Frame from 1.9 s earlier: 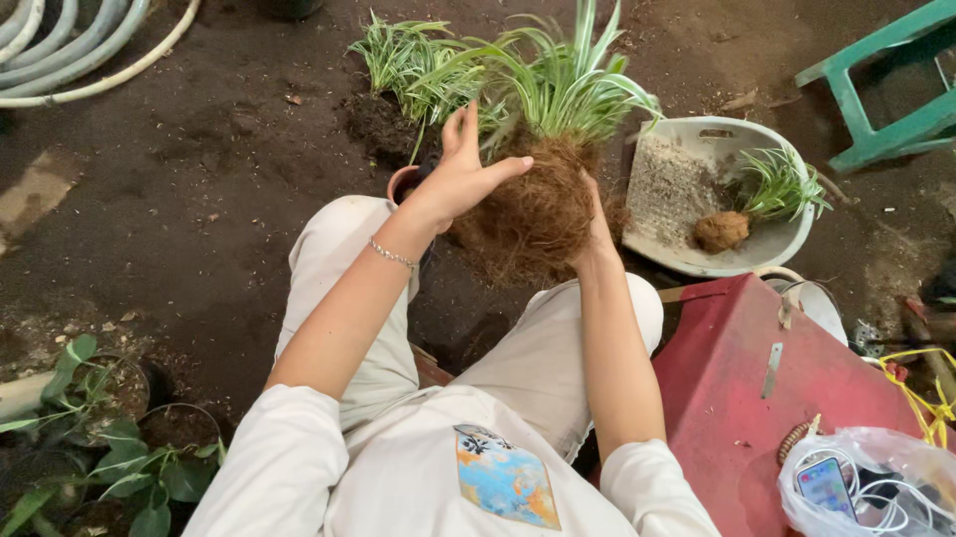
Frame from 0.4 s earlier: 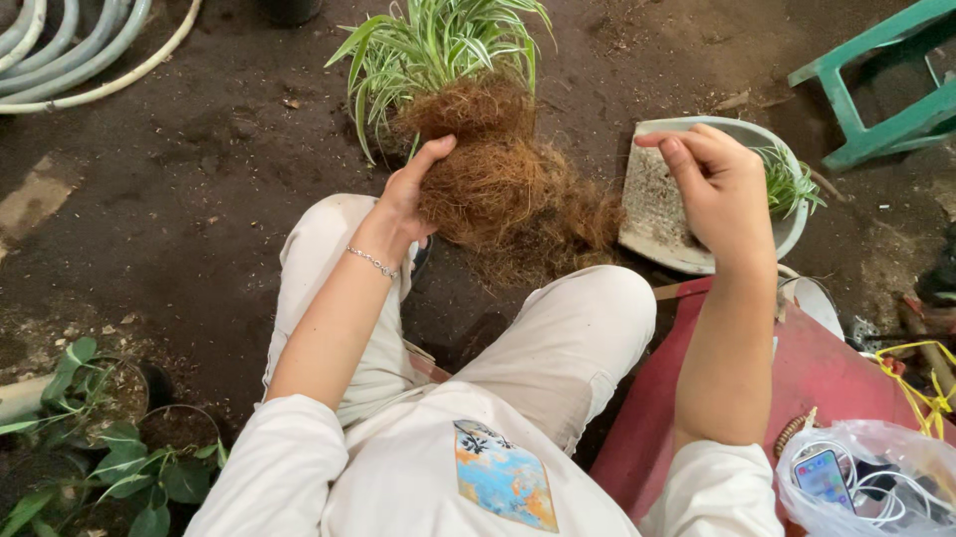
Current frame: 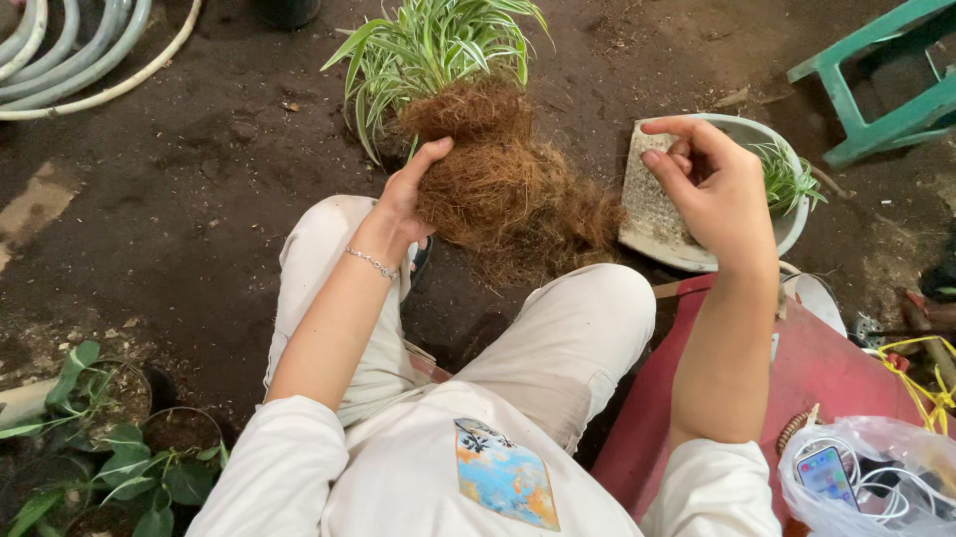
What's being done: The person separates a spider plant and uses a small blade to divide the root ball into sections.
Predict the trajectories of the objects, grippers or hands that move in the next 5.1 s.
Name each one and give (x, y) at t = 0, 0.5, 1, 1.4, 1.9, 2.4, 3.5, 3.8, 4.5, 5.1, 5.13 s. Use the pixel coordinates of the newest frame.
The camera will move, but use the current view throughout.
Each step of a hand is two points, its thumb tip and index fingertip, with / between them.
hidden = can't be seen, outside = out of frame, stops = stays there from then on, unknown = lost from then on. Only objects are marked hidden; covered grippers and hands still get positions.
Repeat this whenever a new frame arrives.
large spider plant with coir-wrapped root ball: (468, 127) (447, 119) (433, 113) (476, 105) (538, 104) (543, 109) (474, 126) (383, 127) (406, 147) (500, 174) (503, 174)
small metal cutter blade: (774, 349) (774, 349) (774, 349) (774, 349) (766, 341) (761, 337) (675, 228) (606, 142) (616, 131) (608, 178) (609, 174)
left hand: (446, 141)/(469, 149) (410, 124)/(457, 126) (362, 111)/(427, 96) (385, 58)/(453, 50) (423, 15)/(508, 24) (436, 18)/(522, 35) (381, 71)/(461, 72) (292, 91)/(371, 78) (360, 146)/(427, 126) (468, 164)/(526, 156) (467, 165)/(523, 157)
right hand: (649, 159)/(649, 128) (668, 175)/(675, 171) (642, 177)/(638, 179) (616, 205)/(612, 198) (770, 332)/(805, 345) (748, 347)/(764, 346) (515, 197)/(516, 169) (603, 160)/(608, 132) (630, 152)/(636, 125) (604, 189)/(597, 160) (607, 189)/(601, 161)

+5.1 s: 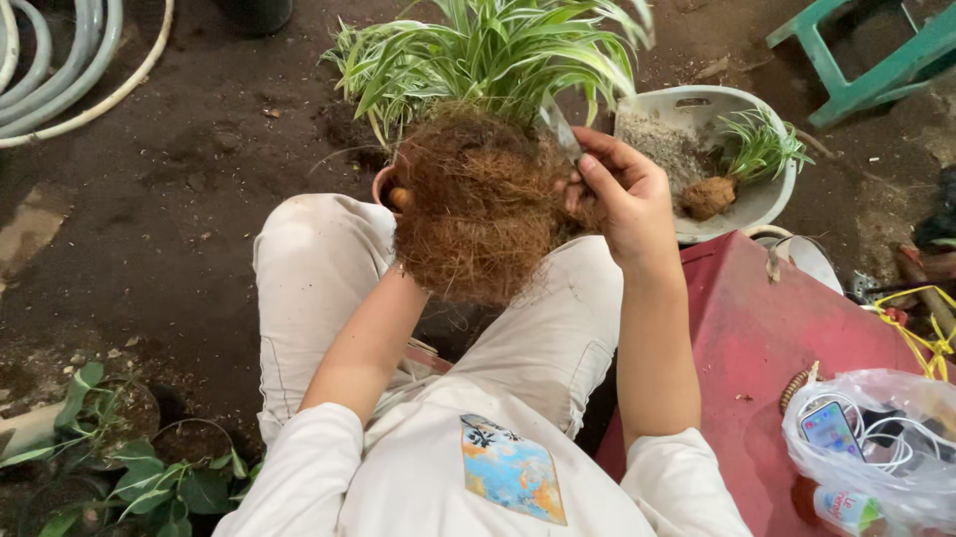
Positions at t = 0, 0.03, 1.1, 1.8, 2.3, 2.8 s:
large spider plant with coir-wrapped root ball: (478, 157) (481, 157) (468, 171) (466, 177) (473, 152) (478, 153)
small metal cutter blade: (562, 131) (563, 128) (532, 166) (580, 151) (607, 153) (668, 176)
left hand: (445, 149)/(503, 137) (443, 150)/(500, 138) (464, 193)/(492, 197) (434, 210)/(473, 202) (451, 193)/(476, 187) (468, 200)/(463, 177)
right hand: (583, 161)/(574, 134) (586, 162)/(578, 134) (555, 182)/(576, 151) (577, 176)/(587, 156) (600, 174)/(582, 178) (652, 188)/(635, 198)

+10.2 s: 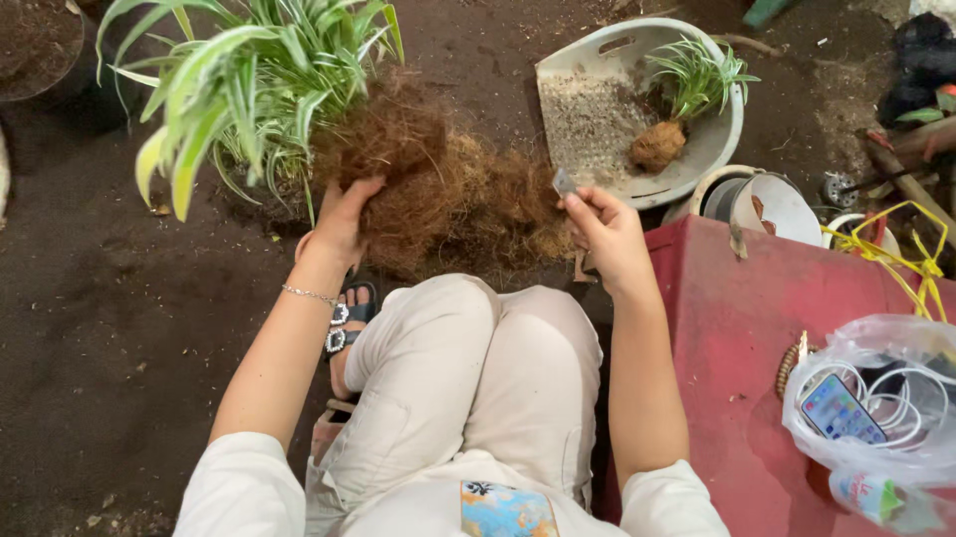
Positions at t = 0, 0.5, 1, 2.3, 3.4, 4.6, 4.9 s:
large spider plant with coir-wrapped root ball: (358, 134) (428, 188) (458, 176) (529, 165) stops
small metal cutter blade: (565, 185) (526, 253) (501, 244) (525, 248) (543, 270) (547, 271) (539, 269)
left hand: (375, 184)/(363, 161) (448, 239)/(440, 238) (473, 227)/(449, 218) (505, 242)/(510, 244) (537, 249)/(534, 251) (525, 272)/(513, 272) (530, 265)/(525, 258)
right hand: (569, 201)/(563, 205) (532, 261)/(528, 270) (504, 250)/(497, 257) (524, 248)/(524, 252) (544, 276)/(536, 278) (549, 274)/(561, 276) (543, 272)/(552, 272)

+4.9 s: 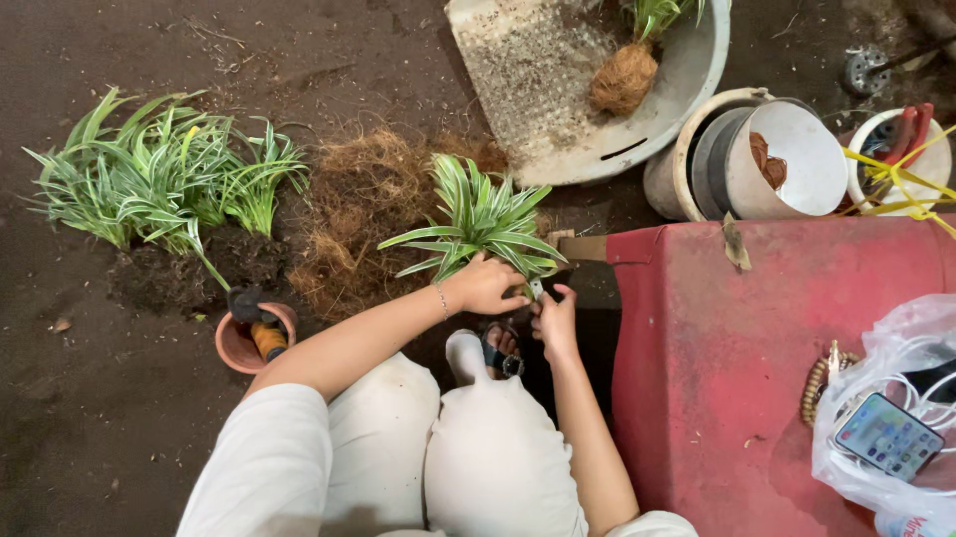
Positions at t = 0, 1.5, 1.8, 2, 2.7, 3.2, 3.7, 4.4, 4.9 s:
large spider plant with coir-wrapped root ball: (478, 231) (478, 231) (478, 231) (478, 231) (478, 231) (478, 231) (485, 252) (473, 250) (481, 220)
small metal cutter blade: (536, 289) (726, 350) stops
left hand: (521, 305)/(515, 290) (498, 265)/(497, 262) (493, 261)/(490, 258) (498, 265)/(498, 263) (493, 271)/(493, 266) (474, 302)/(479, 298) (442, 334)/(450, 331) (401, 316)/(410, 315) (301, 240)/(299, 227)
right hand: (541, 294)/(552, 287) (492, 276)/(479, 271) (529, 314)/(524, 330) (534, 319)/(525, 333) (537, 336)/(532, 350) (530, 335)/(544, 336) (465, 295)/(493, 254) (466, 275)/(482, 243) (491, 237)/(508, 216)

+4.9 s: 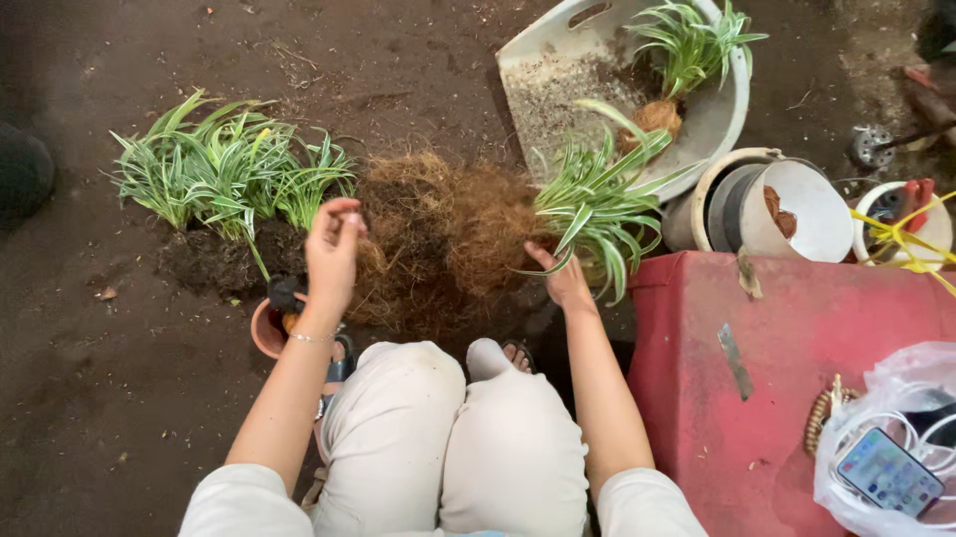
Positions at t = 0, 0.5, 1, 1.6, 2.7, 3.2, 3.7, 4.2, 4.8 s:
large spider plant with coir-wrapped root ball: (538, 221) (559, 193) (514, 131) (491, 115) (402, 137) (399, 147) (391, 141) (390, 153) (409, 154)
left hand: (358, 219)/(357, 207) (504, 202)/(470, 174) (445, 150)/(498, 144) (418, 133)/(489, 129) (408, 141)/(468, 126) (394, 157)/(463, 156) (382, 156)/(447, 145) (382, 150)/(441, 141) (403, 157)/(457, 152)
right hand: (528, 248)/(545, 233) (541, 208)/(559, 179) (607, 120)/(624, 88) (746, 142)/(691, 128) (628, 182)/(638, 157) (705, 169)/(691, 176) (785, 111)/(759, 132) (747, 122)/(733, 91) (562, 222)/(557, 211)

